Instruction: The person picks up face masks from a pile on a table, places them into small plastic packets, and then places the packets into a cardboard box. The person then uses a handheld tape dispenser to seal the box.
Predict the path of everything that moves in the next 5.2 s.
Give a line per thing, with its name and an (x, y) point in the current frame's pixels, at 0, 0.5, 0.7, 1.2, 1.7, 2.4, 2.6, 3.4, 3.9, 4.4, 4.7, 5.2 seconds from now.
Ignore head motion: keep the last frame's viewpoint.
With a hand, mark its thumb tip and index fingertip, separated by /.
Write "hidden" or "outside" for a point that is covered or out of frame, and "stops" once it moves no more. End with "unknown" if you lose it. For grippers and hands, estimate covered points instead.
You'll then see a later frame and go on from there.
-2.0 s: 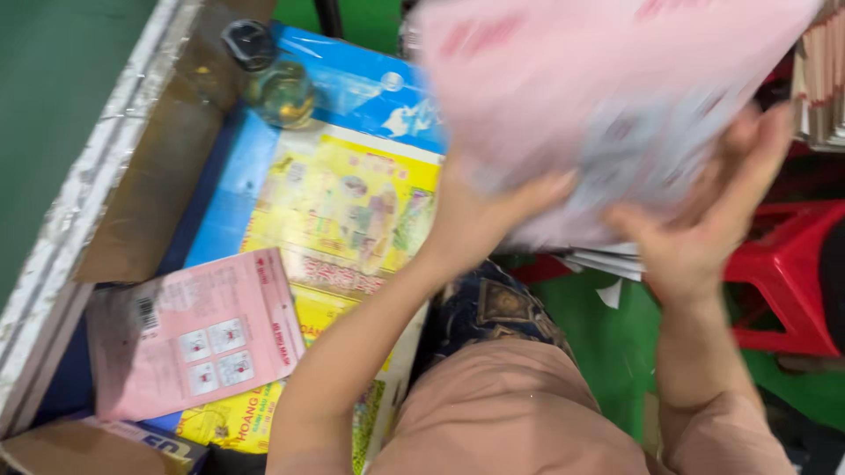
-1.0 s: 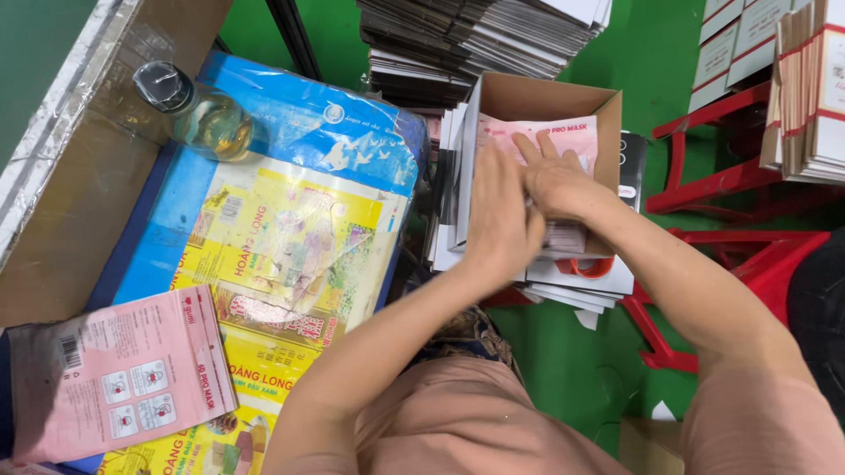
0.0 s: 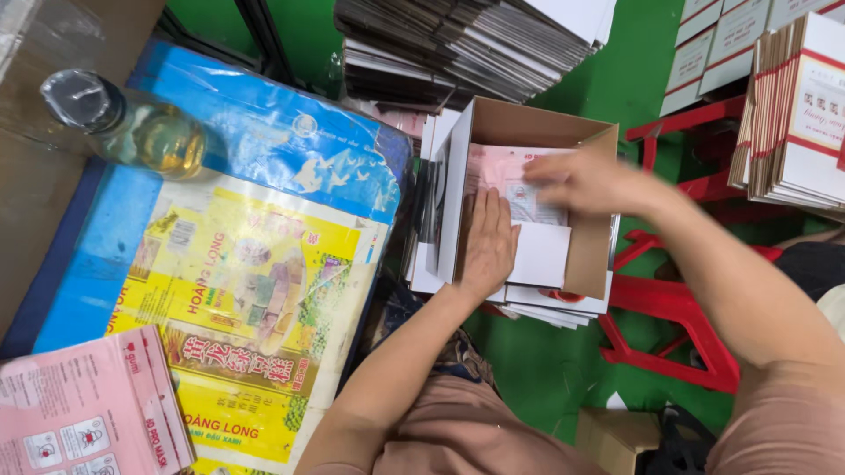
black and white cardboard mask box: (531, 198) (528, 216) (524, 221) (510, 214) (510, 217) (514, 235) (511, 241) (527, 247) (527, 247) (527, 247) (518, 249) (525, 248)
orange handheld tape dispenser: (565, 294) (565, 294) (565, 294) (565, 294) (565, 294) (607, 241) (644, 262) (568, 250) (568, 254) (568, 264) (562, 259) (600, 301)
left hand: (518, 232)/(502, 202) (514, 230)/(500, 202) (514, 236)/(502, 204) (499, 244)/(510, 212) (546, 169)/(528, 116) (523, 179)/(482, 178) (518, 178)/(475, 179) (507, 176)/(503, 205) (520, 198)/(520, 207) (459, 142)/(451, 149) (468, 192)/(451, 192) (503, 194)/(472, 199)
right hand: (543, 192)/(529, 168) (514, 216)/(502, 188) (513, 217)/(502, 182) (529, 205)/(539, 171) (525, 218)/(548, 180) (564, 290)/(599, 259) (630, 278)/(660, 264) (594, 291)/(594, 257) (594, 292)/(594, 258) (585, 282)/(591, 261) (577, 283)/(584, 263) (627, 328)/(632, 305)

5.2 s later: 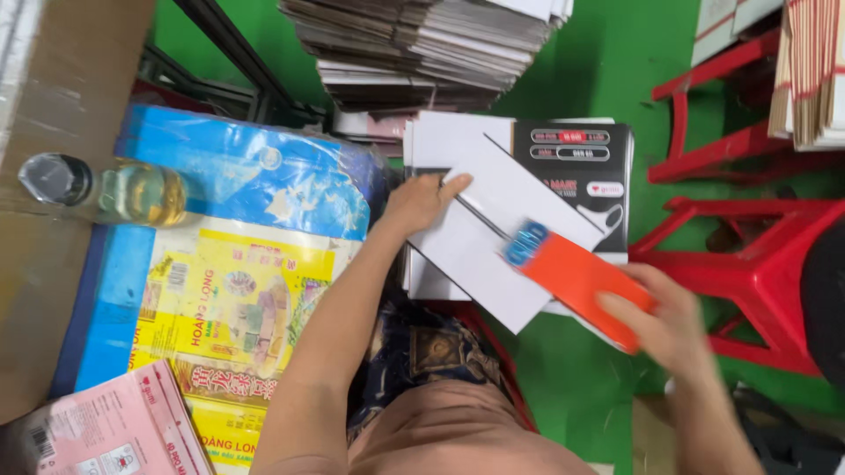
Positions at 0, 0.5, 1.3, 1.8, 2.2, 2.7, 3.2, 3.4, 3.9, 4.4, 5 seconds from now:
black and white cardboard mask box: (499, 232) (507, 230) outside hidden hidden hidden hidden hidden hidden hidden hidden
orange handheld tape dispenser: (578, 281) (600, 297) (623, 215) (617, 196) (589, 207) (631, 213) (599, 219) (606, 242) stops
black and white cardboard mask box: (554, 185) (554, 185) (554, 185) (554, 185) (512, 192) (529, 168) (522, 173) (526, 171) (516, 174) (501, 218) (472, 201)
left hand: (469, 179)/(446, 186) (472, 210)/(438, 201) outside (582, 252)/(587, 196) (479, 145)/(464, 89) (476, 118)/(448, 92) (501, 268)/(472, 259) (511, 249)/(491, 212) (443, 215)/(427, 160) (440, 277)/(430, 221) (467, 204)/(452, 180)
right hand: (612, 305)/(619, 280) (588, 310)/(617, 288) (593, 251)/(639, 227) (574, 243)/(618, 218) (547, 250)/(588, 225) (576, 255)/(630, 237) (556, 253)/(596, 217) (592, 181)/(639, 124) (589, 155)/(611, 82) (617, 236)/(610, 182) (482, 254)/(488, 206)

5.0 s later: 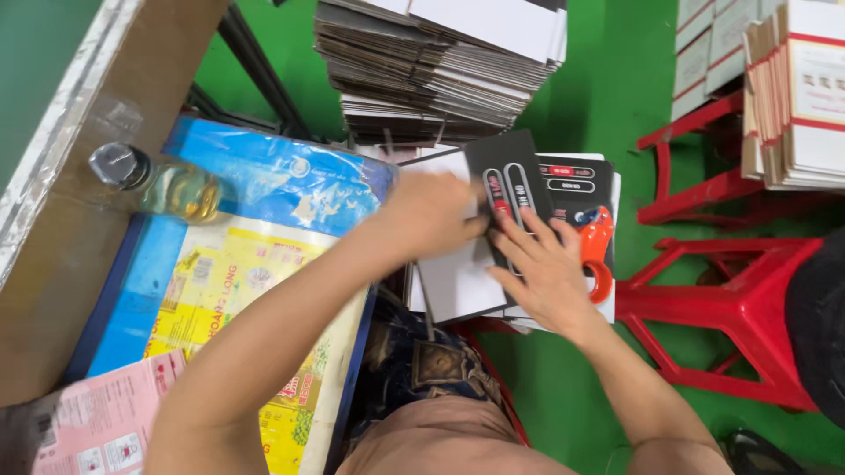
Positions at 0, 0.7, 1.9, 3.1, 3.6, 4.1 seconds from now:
orange handheld tape dispenser: (593, 251) (603, 273) (549, 220) (543, 201) (687, 377) (630, 285)
black and white cardboard mask box: (478, 227) (520, 217) (505, 233) (520, 234) (521, 219) (515, 215)
left hand: (474, 227)/(461, 208) (496, 148)/(461, 158) (499, 151)/(507, 168) (467, 195)/(473, 167) (461, 187)/(462, 163) (475, 174)/(454, 169)
right hand: (486, 273)/(492, 231) (572, 283)/(589, 265) (591, 263)/(594, 221) (572, 215)/(575, 192) (726, 376)/(719, 339) (602, 296)/(636, 268)

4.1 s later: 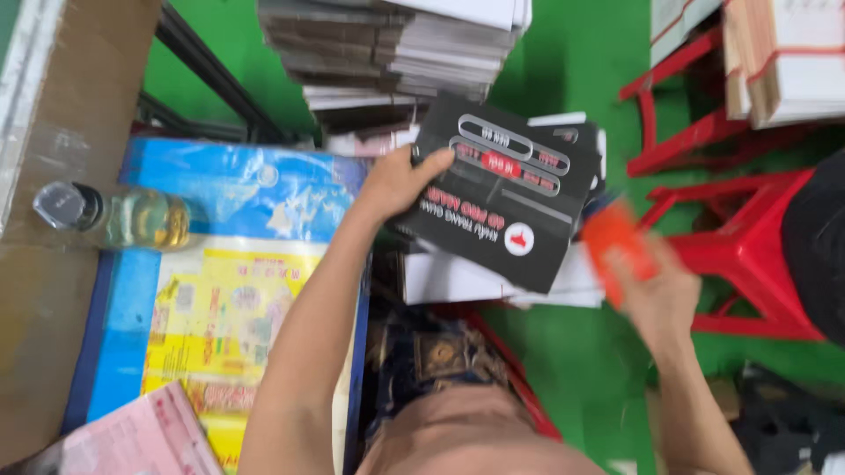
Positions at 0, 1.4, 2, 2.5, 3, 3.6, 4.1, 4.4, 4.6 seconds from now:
black and white cardboard mask box: (496, 191) (351, 324) stops
bunch of black face masks: hidden hidden outside (234, 438) (283, 368) (283, 391) (231, 412) (268, 442) (313, 451)
left hand: (450, 155)/(429, 153) outside outside outside outside/(222, 446) (284, 447)/(249, 416) outside/(227, 441) (260, 461)/(231, 444) outside/(249, 474)
right hand: (592, 262)/(624, 231) (470, 221)/(459, 209) (263, 380)/(208, 341) (269, 361)/(246, 355) (309, 391)/(282, 362) (318, 368)/(302, 352) (284, 421)/(259, 380) (285, 422)/(239, 402) (306, 419)/(262, 402)

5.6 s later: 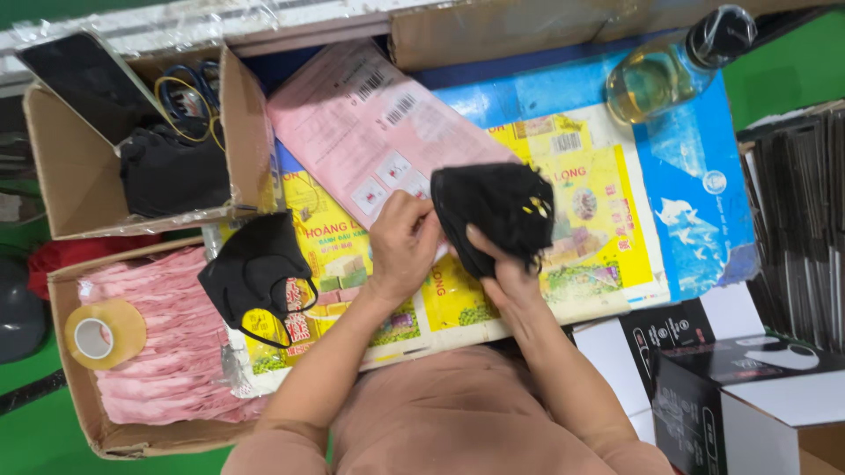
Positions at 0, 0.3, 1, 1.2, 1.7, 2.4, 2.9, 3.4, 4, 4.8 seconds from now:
bunch of black face masks: (495, 214) (529, 237) hidden hidden hidden hidden hidden hidden hidden hidden
pink plastic mask packet: (403, 158) (417, 160) (531, 302) (557, 344) (574, 355) (583, 268) (712, 245) (717, 234) (674, 224) (674, 224)
bunch of black face masks: hidden hidden hidden hidden hidden hidden outside outside (548, 201) (545, 212)
left hand: (439, 214)/(438, 205) (464, 230)/(461, 220) (573, 360)/(580, 319) (554, 336)/(560, 270) (585, 327)/(576, 318) (548, 224)/(545, 221) outside outside (469, 153)/(504, 167) (510, 238)/(505, 187)
right hand: (469, 232)/(480, 203) (504, 247)/(491, 231) (552, 321)/(549, 278) (569, 335)/(568, 304) (594, 331)/(594, 313) (639, 303)/(636, 285) (729, 257)/(767, 237) (734, 267)/(802, 255) (578, 202)/(612, 160) (566, 235)/(617, 187)

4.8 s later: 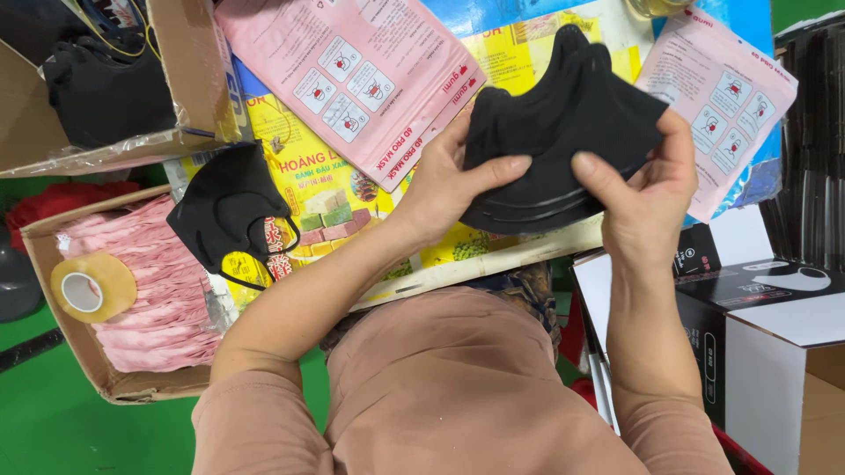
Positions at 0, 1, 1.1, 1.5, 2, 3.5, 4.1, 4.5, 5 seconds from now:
bunch of black face masks: (557, 139) (568, 163) (527, 204) (516, 248) (551, 208) (563, 236) hidden hidden hidden
pink plastic mask packet: (359, 73) (359, 73) (359, 73) (359, 73) (359, 73) (435, 132) (579, 293) (585, 283) (599, 283)
left hand: (517, 169)/(512, 110) (421, 167)/(512, 215) (432, 181)/(514, 199) (500, 241)/(517, 200) (457, 200)/(463, 181) (500, 216)/(490, 184) (570, 295)/(581, 218) (574, 271)/(562, 256) (561, 245)/(559, 236)
right hand: (580, 164)/(644, 105) (609, 209)/(570, 189) (549, 228)/(542, 198) (527, 231)/(533, 195) (532, 219)/(523, 181) (547, 202)/(528, 195) (542, 300)/(538, 269) (583, 268)/(587, 262) (607, 289)/(611, 286)

